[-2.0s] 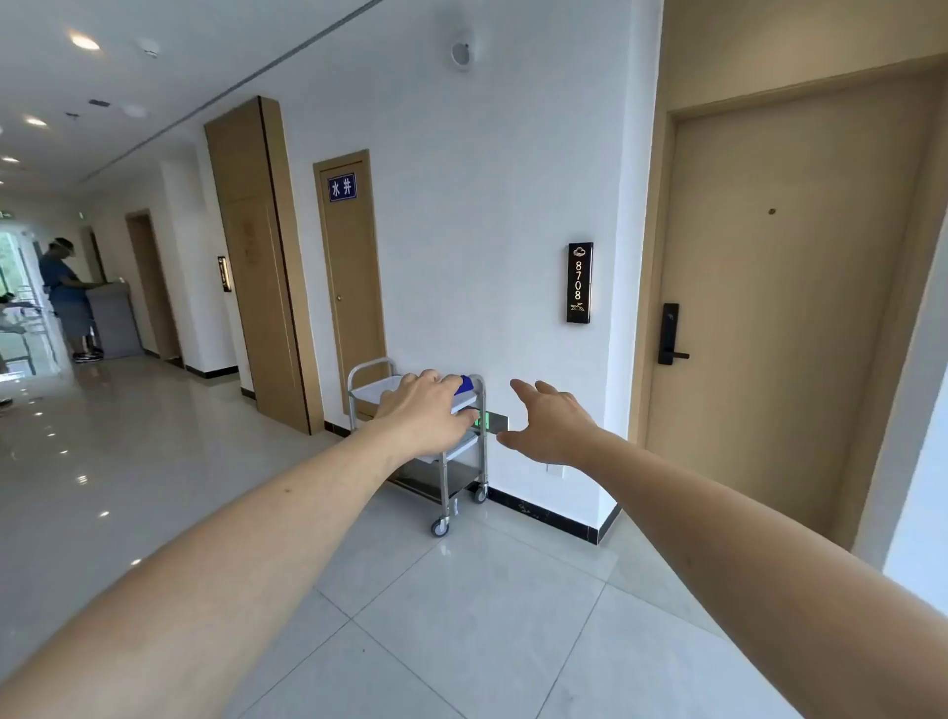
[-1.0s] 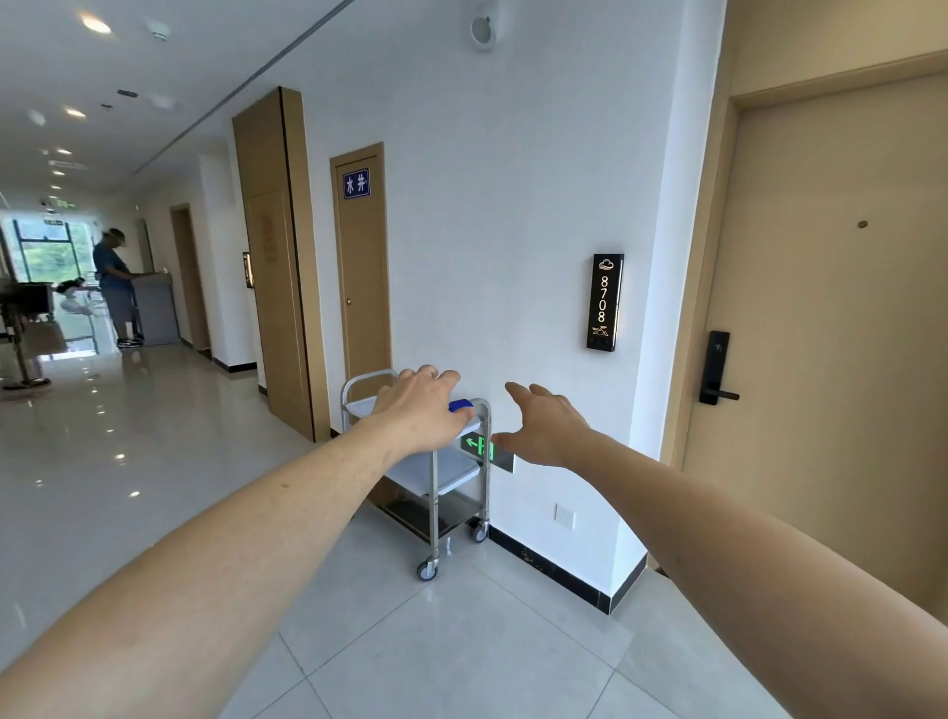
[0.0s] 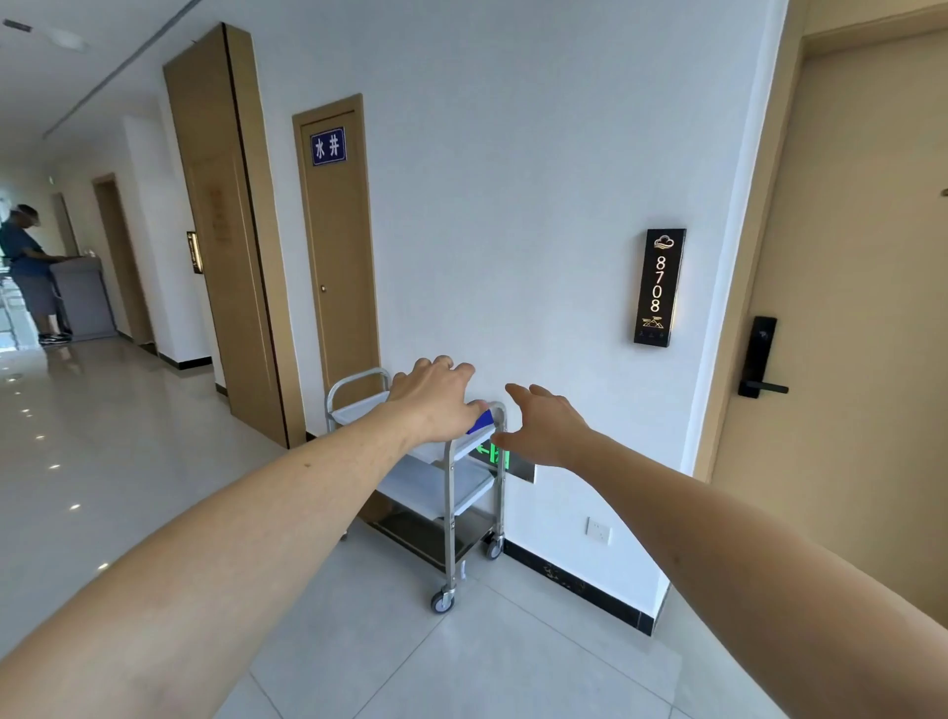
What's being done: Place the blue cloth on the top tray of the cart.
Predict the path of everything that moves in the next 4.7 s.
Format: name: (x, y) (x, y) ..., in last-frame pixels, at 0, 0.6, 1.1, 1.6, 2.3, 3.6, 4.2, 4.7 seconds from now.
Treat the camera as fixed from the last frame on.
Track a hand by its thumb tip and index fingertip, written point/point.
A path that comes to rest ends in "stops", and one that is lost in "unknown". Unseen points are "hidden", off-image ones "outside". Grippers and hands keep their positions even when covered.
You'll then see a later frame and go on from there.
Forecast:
left hand: (486, 397)/(468, 367) (471, 382)/(458, 364) (493, 348)/(480, 335) (484, 341)/(474, 330) (439, 335)/(436, 330) (457, 393)/(451, 392) (453, 404)/(454, 404) (444, 398)/(447, 398)
right hand: (492, 434)/(509, 392) (484, 402)/(499, 373) (506, 366)/(514, 342) (489, 358)/(498, 338) (446, 350)/(460, 336) (461, 407)/(471, 407) (465, 420)/(472, 409) (458, 406)/(462, 405)

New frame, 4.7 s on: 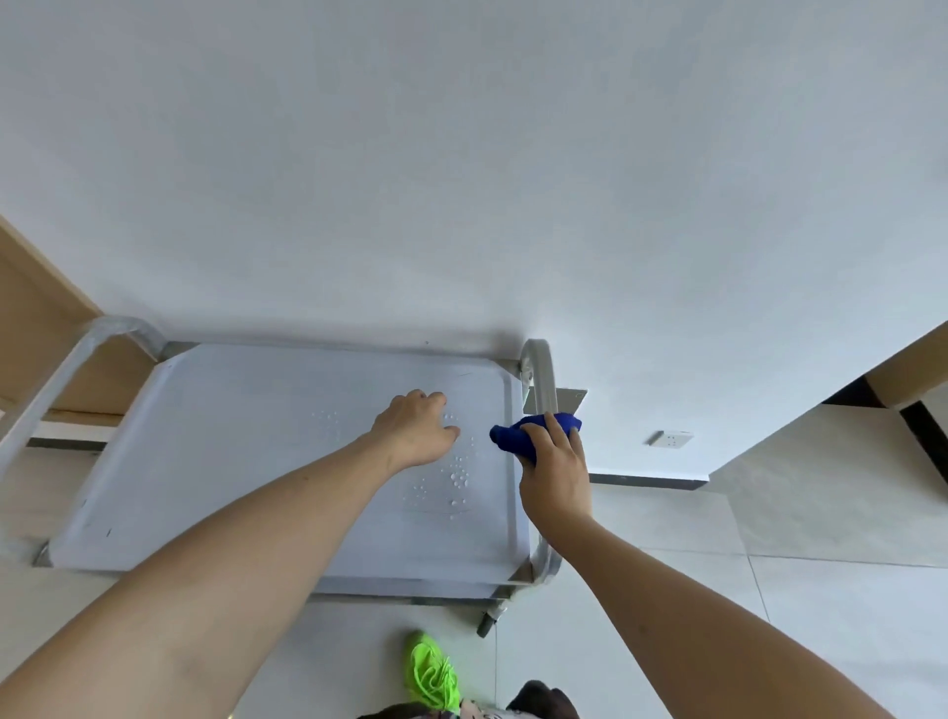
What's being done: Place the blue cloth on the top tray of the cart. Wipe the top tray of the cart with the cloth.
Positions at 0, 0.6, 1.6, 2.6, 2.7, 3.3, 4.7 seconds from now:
blue cloth: (533, 436) (470, 512) (462, 533) (477, 398) (477, 395) (473, 419) (386, 500)
left hand: (455, 425)/(438, 403) (428, 465)/(404, 428) (394, 482)/(395, 451) (418, 445)/(417, 398) (418, 445)/(417, 397) (408, 439)/(415, 400) (323, 449)/(323, 405)
right hand: (525, 448)/(523, 432) (478, 509)/(463, 483) (422, 535)/(443, 494) (442, 379)/(468, 359) (441, 376)/(466, 355) (436, 402)/(459, 379) (331, 482)/(374, 449)

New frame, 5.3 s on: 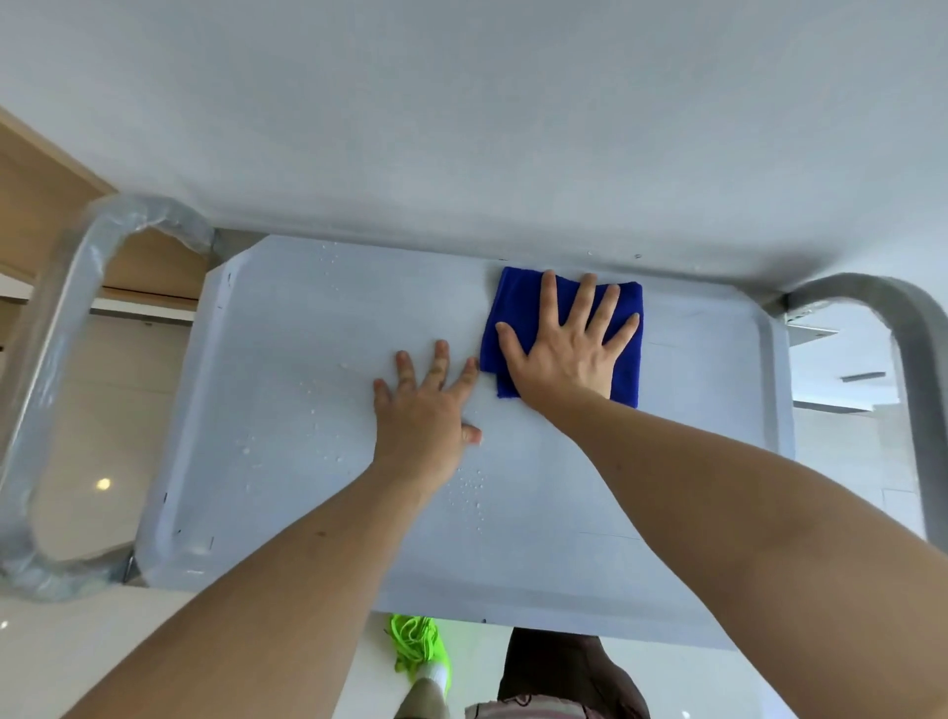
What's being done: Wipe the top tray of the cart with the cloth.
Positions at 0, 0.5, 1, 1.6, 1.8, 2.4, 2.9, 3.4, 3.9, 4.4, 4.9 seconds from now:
blue cloth: (563, 336) (561, 336) (549, 465) (455, 602) (426, 578) (432, 470) (448, 320) (442, 325) (360, 546) (276, 588) (276, 497)
left hand: (476, 423)/(470, 350) (476, 421)/(471, 350) (483, 429)/(473, 355) (430, 420)/(417, 347) (363, 418)/(346, 341) (367, 416)/(343, 337) (359, 409)/(340, 331) (360, 414)/(342, 335) (313, 417)/(339, 346) (301, 375)/(298, 334) (187, 410)/(194, 373)
right hand: (507, 323)/(556, 281) (507, 320)/(550, 276) (491, 452)/(527, 398) (387, 596)/(434, 536) (353, 574)/(401, 512) (371, 447)/(423, 394) (390, 302)/(439, 259) (383, 308)/(430, 266) (302, 518)/(363, 466) (206, 579)/(265, 516) (186, 487)/(261, 425)

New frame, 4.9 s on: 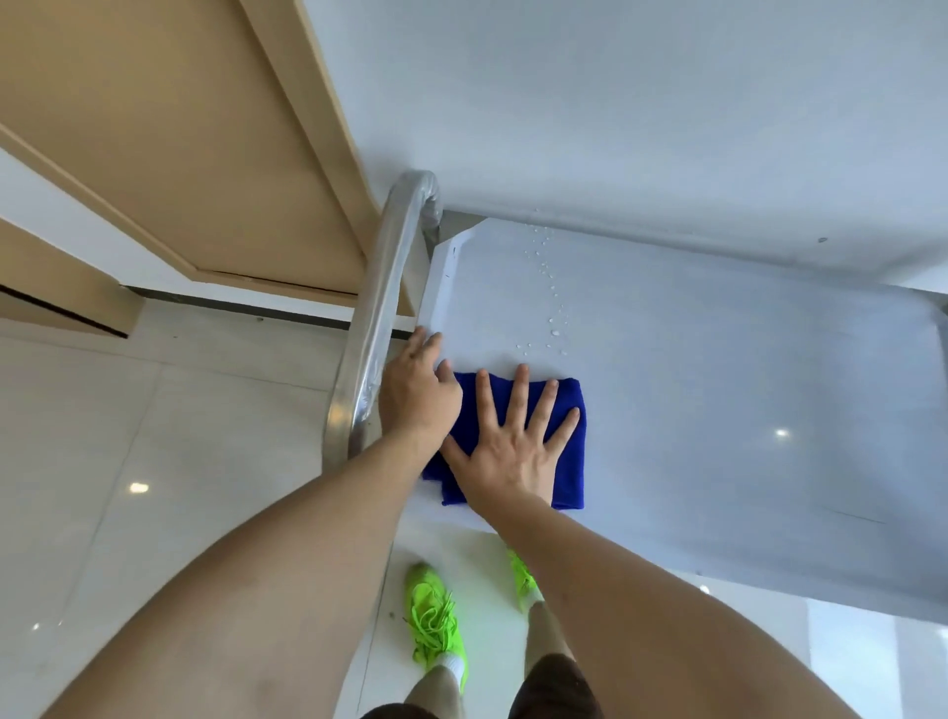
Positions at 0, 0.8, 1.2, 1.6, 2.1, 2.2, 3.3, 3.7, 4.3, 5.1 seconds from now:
blue cloth: (511, 440) (545, 259) (501, 277) (490, 290) (622, 294) (665, 301) (929, 391) (873, 406) (626, 356) (469, 401)
left hand: (439, 358)/(435, 329) (494, 379)/(449, 337) (493, 379)/(450, 337) (495, 376)/(454, 340) (596, 379)/(562, 345) (657, 390)/(619, 360) (828, 451)/(781, 399) (809, 435)/(784, 390) (553, 462)/(521, 419) (470, 529)/(470, 480)
right hand: (440, 426)/(487, 378) (496, 238)/(546, 215) (451, 261)/(479, 227) (441, 277)/(465, 239) (578, 280)/(599, 242) (621, 285)/(642, 246) (884, 366)/(906, 332) (819, 381)/(853, 344) (572, 345)/(600, 302) (413, 403)/(436, 348)

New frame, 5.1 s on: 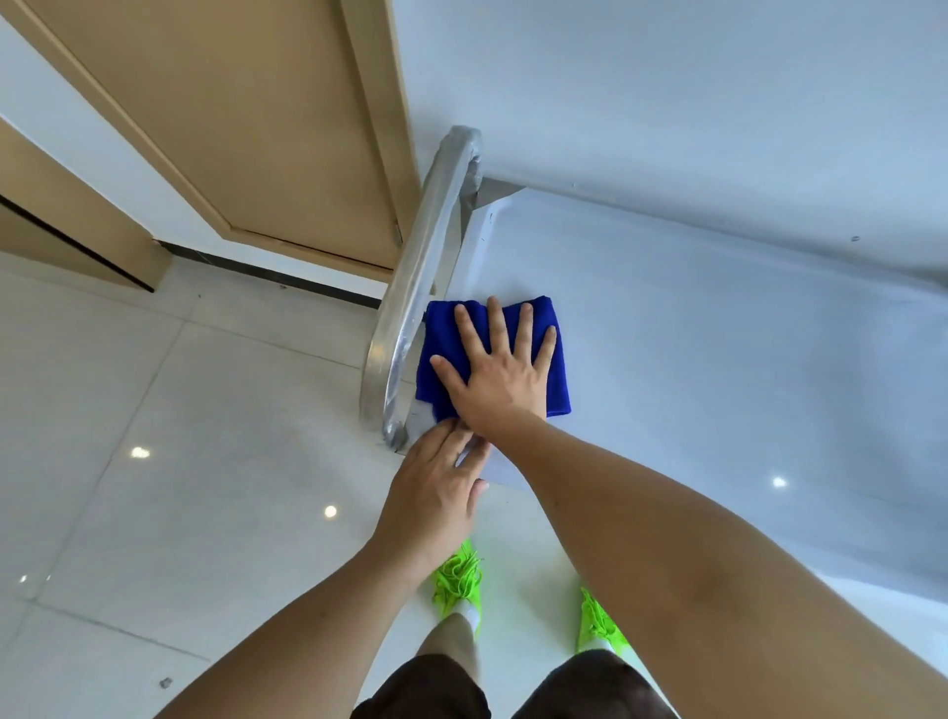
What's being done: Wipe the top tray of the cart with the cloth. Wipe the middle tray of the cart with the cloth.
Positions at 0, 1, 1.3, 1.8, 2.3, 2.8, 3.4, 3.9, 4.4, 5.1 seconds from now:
blue cloth: (493, 357) (870, 445) (938, 481) (925, 560) (708, 500) (496, 454) (487, 517) (499, 605) (485, 488) (484, 455)
left hand: (482, 480)/(486, 434) (781, 564)/(785, 528) (777, 567)/(790, 533) (794, 562)/(795, 518) (570, 524)/(570, 471) (383, 549)/(377, 502) (389, 579)/(376, 532) (436, 630)/(424, 583) (435, 514)/(437, 482) (462, 412)/(454, 389)
right hand: (439, 350)/(465, 304) (828, 426)/(843, 384) (894, 452)/(915, 416) (882, 523)/(921, 495) (660, 474)/(697, 437) (431, 450)/(471, 397) (477, 551)/(436, 519) (522, 625)/(494, 590) (452, 515)/(469, 471) (453, 445)/(469, 407)

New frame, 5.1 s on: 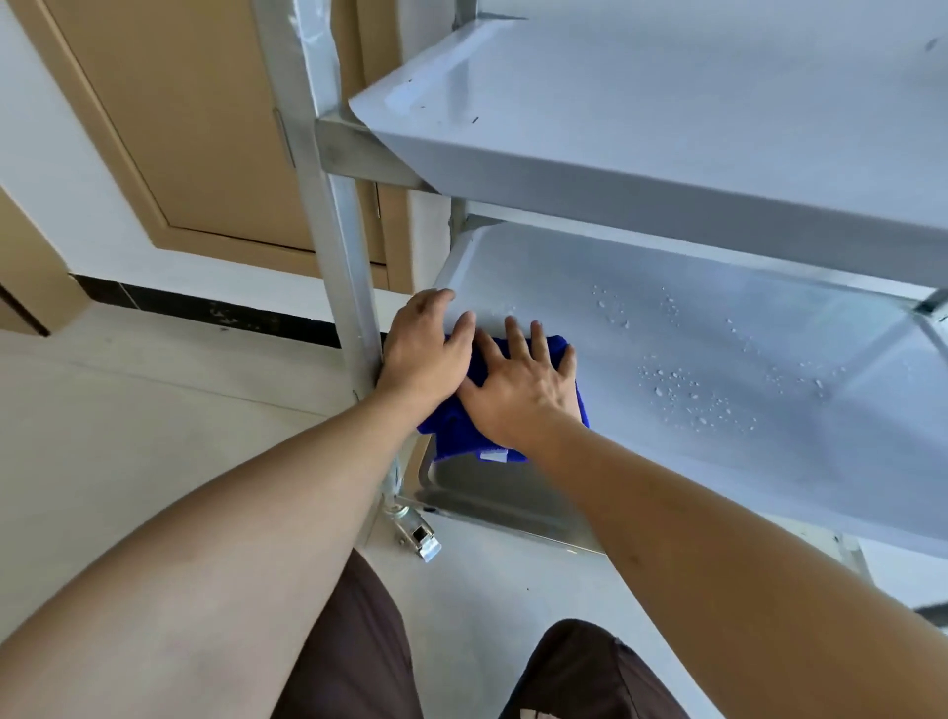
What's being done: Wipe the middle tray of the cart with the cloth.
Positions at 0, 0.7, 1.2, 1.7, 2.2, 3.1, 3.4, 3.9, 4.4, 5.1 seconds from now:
blue cloth: (504, 394) (507, 323) (511, 250) (516, 284) (553, 384) (670, 388) (647, 327) (627, 266) (655, 311) (734, 419)
left hand: (466, 311)/(451, 292) (464, 307)/(457, 319) (491, 338)/(472, 325) (462, 334)/(467, 334) (469, 322)/(458, 342) (608, 345)/(590, 344) (610, 351)/(593, 329) (610, 349)/(594, 340) (608, 351)/(599, 336) (607, 352)/(594, 343)
right hand: (454, 361)/(474, 325) (463, 313)/(470, 277) (480, 232)/(494, 225) (486, 267)/(498, 248) (508, 360)/(524, 330) (625, 353)/(641, 329) (606, 303)/(624, 283) (596, 245)/(613, 235) (626, 292)/(637, 270) (703, 393)/(706, 356)

